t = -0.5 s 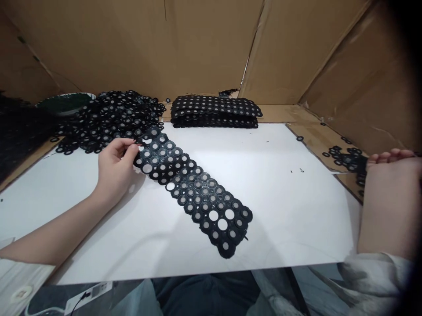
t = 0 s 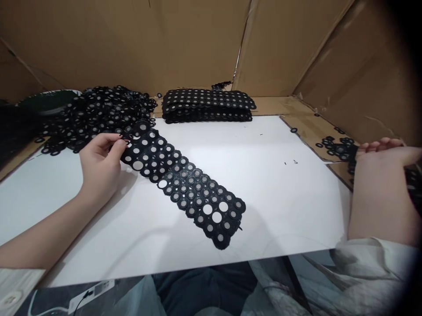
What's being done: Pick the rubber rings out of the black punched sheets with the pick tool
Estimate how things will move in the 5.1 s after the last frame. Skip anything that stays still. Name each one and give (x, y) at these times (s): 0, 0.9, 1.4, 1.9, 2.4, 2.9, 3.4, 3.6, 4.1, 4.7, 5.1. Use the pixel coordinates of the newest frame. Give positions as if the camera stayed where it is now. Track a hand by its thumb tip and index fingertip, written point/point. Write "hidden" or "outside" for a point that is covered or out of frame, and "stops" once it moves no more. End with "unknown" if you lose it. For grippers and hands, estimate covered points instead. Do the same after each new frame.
black punched rubber sheet: (185, 183) (185, 184) (184, 183) (178, 177) (177, 154) (173, 151) (173, 147) (174, 147) (178, 150) (179, 158) (180, 158)
pink pick tool: hidden (257, 164) (239, 199) (242, 189) (261, 158) (264, 153) (269, 153) (270, 152) (269, 151) (265, 154) (264, 155)
left hand: (126, 143)/(125, 136) (130, 145)/(132, 140) (127, 145)/(129, 140) (114, 143)/(113, 139) (115, 144)/(109, 139) (114, 145)/(106, 138) (114, 147)/(106, 139) (117, 148)/(106, 140) (122, 148)/(113, 144) (126, 148)/(120, 143) (123, 148)/(119, 142)
right hand: outside/(395, 144) (236, 152)/(231, 153) (220, 214)/(232, 192) (221, 189)/(234, 185) (236, 153)/(246, 152) (241, 148)/(250, 148) (244, 146)/(254, 145) (246, 145)/(255, 144) (245, 144)/(253, 145) (242, 149)/(249, 148) (241, 149)/(247, 148)

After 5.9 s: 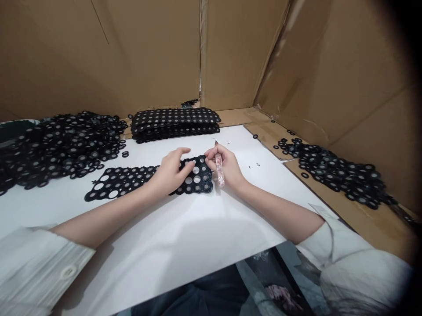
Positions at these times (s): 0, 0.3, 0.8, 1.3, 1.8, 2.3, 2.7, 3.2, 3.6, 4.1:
black punched rubber sheet: (148, 178) (146, 177) (143, 177) (144, 178) (145, 179) (142, 180) (134, 180) (135, 180) (136, 182) (138, 186)
pink pick tool: (220, 165) (220, 164) (243, 168) (228, 171) (222, 172) (229, 160) (228, 159) (226, 162) (227, 166) (219, 181)
left hand: (192, 164)/(194, 154) (194, 164)/(190, 163) (193, 163)/(186, 169) (192, 161)/(191, 164) (191, 163)/(191, 169) (185, 164)/(184, 159) (180, 158)/(181, 165) (188, 165)/(179, 168) (188, 165)/(181, 170) (189, 173)/(187, 177)
right hand: (208, 160)/(210, 159) (206, 156)/(208, 158) (216, 153)/(208, 160) (205, 160)/(208, 167) (202, 159)/(207, 165) (206, 160)/(214, 166) (206, 157)/(214, 163) (207, 156)/(211, 165) (205, 157)/(210, 165) (198, 169)/(200, 174)

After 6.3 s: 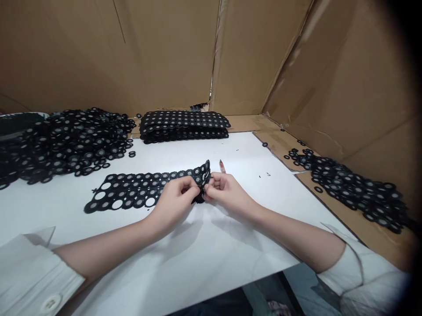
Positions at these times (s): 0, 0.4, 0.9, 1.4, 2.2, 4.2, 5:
black punched rubber sheet: (150, 189) (152, 188) (152, 189) (151, 189) (151, 190) (164, 192) (171, 199)
pink pick tool: (224, 171) (223, 171) (222, 171) (222, 172) (224, 177) (227, 162) (227, 176)
left hand: (196, 189)/(198, 197) (203, 191)/(204, 198) (207, 193)/(202, 196) (203, 188)/(202, 199) (205, 187)/(203, 184) (154, 160)/(143, 168) (107, 174)/(111, 179)
right hand: (206, 190)/(210, 193) (202, 185)/(211, 196) (201, 186)/(208, 195) (202, 185)/(211, 196) (206, 201)/(203, 209) (217, 184)/(220, 180) (237, 179)/(234, 177)

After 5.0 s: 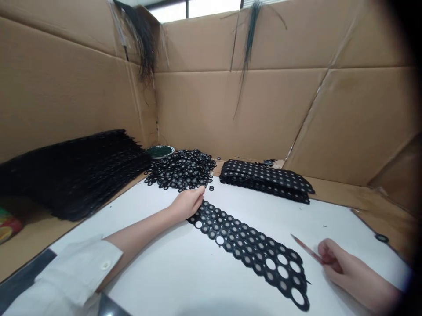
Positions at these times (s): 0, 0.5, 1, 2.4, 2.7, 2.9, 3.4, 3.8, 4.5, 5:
black punched rubber sheet: (243, 244) (242, 242) (231, 237) (235, 243) (235, 244) (236, 247) (245, 241) (252, 242) (249, 240) (256, 242)
pink pick tool: (310, 252) (319, 231) (285, 234) (287, 234) (289, 236) (282, 239) (292, 221) (303, 218) (285, 208) (223, 208)
right hand: (328, 266)/(324, 260) (321, 240)/(324, 247) (299, 243)/(295, 246) (281, 270)/(284, 253) (282, 268)/(285, 252) (284, 269)/(285, 260) (295, 248)/(289, 242) (300, 243)/(296, 233) (274, 234)/(278, 201) (227, 208)/(226, 220)

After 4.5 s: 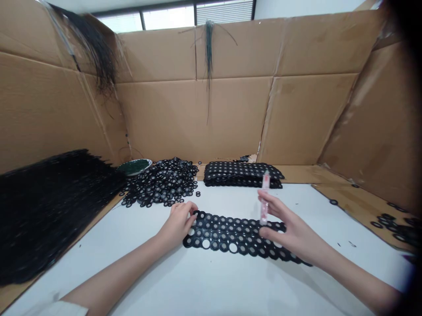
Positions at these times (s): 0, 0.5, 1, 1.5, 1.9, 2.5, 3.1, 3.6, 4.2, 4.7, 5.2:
black punched rubber sheet: (241, 237) (248, 237) (247, 235) (245, 234) (235, 223) (231, 225) (236, 228) (236, 227) (237, 226) (236, 226) (238, 232)
pink pick tool: (265, 198) (212, 213) (211, 219) (209, 217) (204, 211) (204, 214) (204, 224) (204, 224) (205, 221) (205, 222) (200, 225)
left hand: (193, 215)/(197, 214) (194, 217)/(197, 212) (195, 216)/(197, 214) (195, 217)/(193, 222) (187, 209)/(188, 212) (188, 207)/(186, 209) (181, 234)/(177, 232) (181, 230)/(177, 233) (185, 221)/(181, 225) stops
right hand: (261, 225)/(259, 193) (216, 212)/(218, 223) (218, 220)/(217, 219) (213, 217)/(216, 218) (212, 211)/(212, 224) (206, 213)/(207, 227) (208, 223)/(210, 234) (210, 222)/(215, 234) (210, 221)/(215, 233) (208, 221)/(212, 234) (203, 222)/(210, 233)

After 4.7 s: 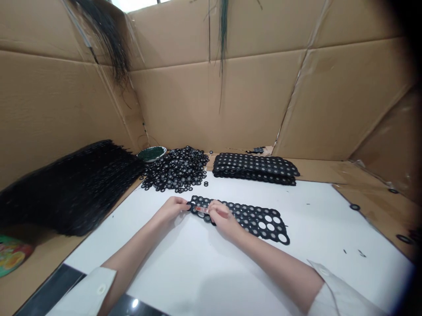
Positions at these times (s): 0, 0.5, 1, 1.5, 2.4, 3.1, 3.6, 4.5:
left hand: (192, 207)/(189, 210) (190, 207)/(190, 210) (188, 204)/(186, 205) (192, 212)/(188, 201) (194, 209)/(191, 209) stops

